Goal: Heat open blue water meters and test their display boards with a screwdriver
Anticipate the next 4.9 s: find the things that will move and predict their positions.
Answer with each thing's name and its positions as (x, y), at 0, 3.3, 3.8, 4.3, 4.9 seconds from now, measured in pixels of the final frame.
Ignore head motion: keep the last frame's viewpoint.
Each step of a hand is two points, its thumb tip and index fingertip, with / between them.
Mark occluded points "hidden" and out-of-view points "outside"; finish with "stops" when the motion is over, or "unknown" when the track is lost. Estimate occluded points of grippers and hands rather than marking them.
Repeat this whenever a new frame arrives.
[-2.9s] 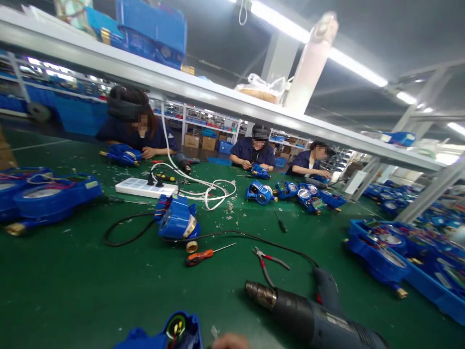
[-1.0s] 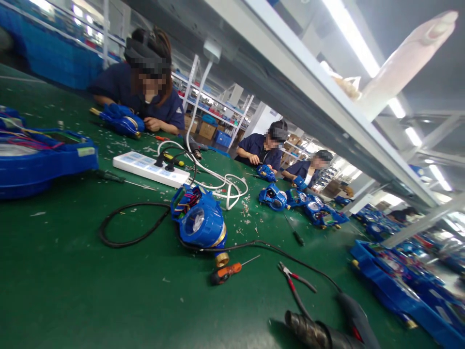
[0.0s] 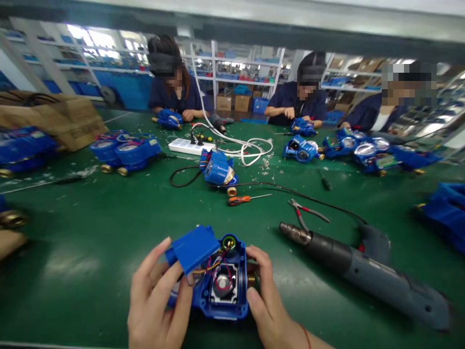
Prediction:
open blue water meter body: (218, 283) (196, 255) (198, 258) (217, 298) (217, 316)
blue rectangular display board cover: (193, 248) hidden hidden (196, 262) (192, 254)
right hand: (248, 289)/(247, 254) (217, 252)/(222, 260) (220, 264)/(223, 263) (225, 292)/(217, 259) (240, 311)/(227, 280)

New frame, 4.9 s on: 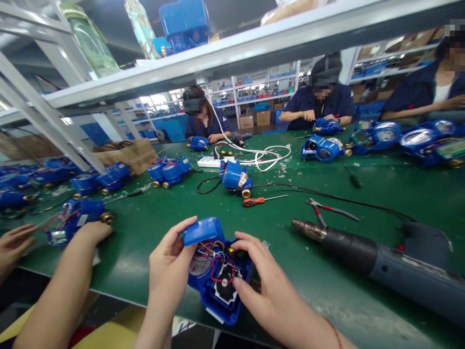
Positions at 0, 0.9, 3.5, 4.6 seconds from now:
open blue water meter body: (219, 279) (218, 267) (210, 288) (223, 277)
blue rectangular display board cover: (203, 232) (211, 223) hidden (208, 234)
right hand: (240, 281)/(229, 254) (239, 243)/(232, 248) (230, 272)/(220, 267) (240, 233)/(237, 240)

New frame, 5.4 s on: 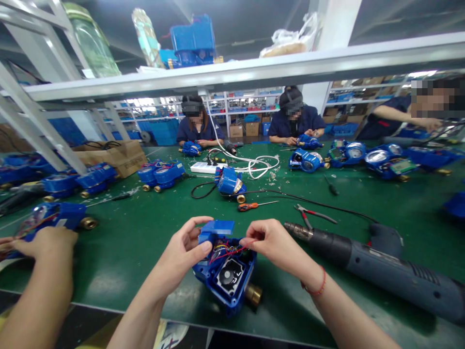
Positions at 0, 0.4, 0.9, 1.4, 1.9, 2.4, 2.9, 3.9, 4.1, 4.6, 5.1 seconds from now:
open blue water meter body: (226, 274) (227, 271) (227, 271) (232, 269) (237, 266) (234, 268) (232, 267) (231, 261) stops
blue rectangular display board cover: (216, 231) (216, 231) (216, 232) (214, 245) (212, 247) (210, 250) (212, 248) stops
left hand: (215, 239)/(212, 221) (215, 241)/(211, 222) (212, 241)/(209, 224) (226, 267)/(234, 256) (226, 270)/(233, 267) (223, 271)/(232, 270) (223, 268)/(233, 262) (222, 272)/(228, 270) (223, 274)/(228, 273) stops
right hand: (241, 244)/(248, 249) (250, 240)/(248, 245) (245, 241)/(243, 244) (244, 253)/(243, 260) (252, 251)/(249, 256) (241, 256)/(240, 261) (242, 257)/(243, 267) (243, 270)/(235, 269) (241, 273)/(233, 271) (241, 261)/(239, 267) (239, 266)/(233, 270)

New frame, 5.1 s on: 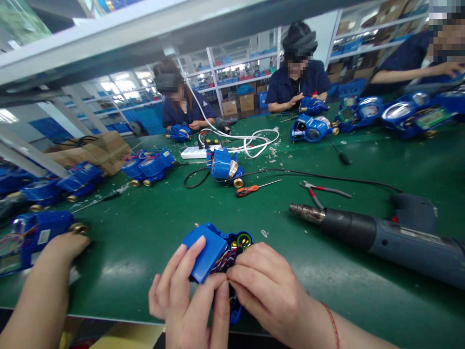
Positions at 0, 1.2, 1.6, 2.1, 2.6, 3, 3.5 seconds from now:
open blue water meter body: (225, 271) (228, 278) (224, 282) (223, 284) (224, 281) (224, 279) (221, 283)
blue rectangular display board cover: (204, 252) (198, 252) (198, 251) (195, 245) (197, 243) (198, 240) (200, 244)
left hand: (213, 284)/(224, 282) (211, 276)/(216, 271) (206, 275)/(213, 269) (198, 265)/(201, 243) (196, 263)/(200, 241) (198, 259)/(206, 250) (185, 263)/(177, 261)
right hand: (234, 279)/(227, 285) (250, 264)/(245, 261) (229, 256)/(232, 264) (228, 258)/(232, 266) (248, 236)/(252, 252) (230, 255)/(233, 262) (223, 260)/(223, 251)

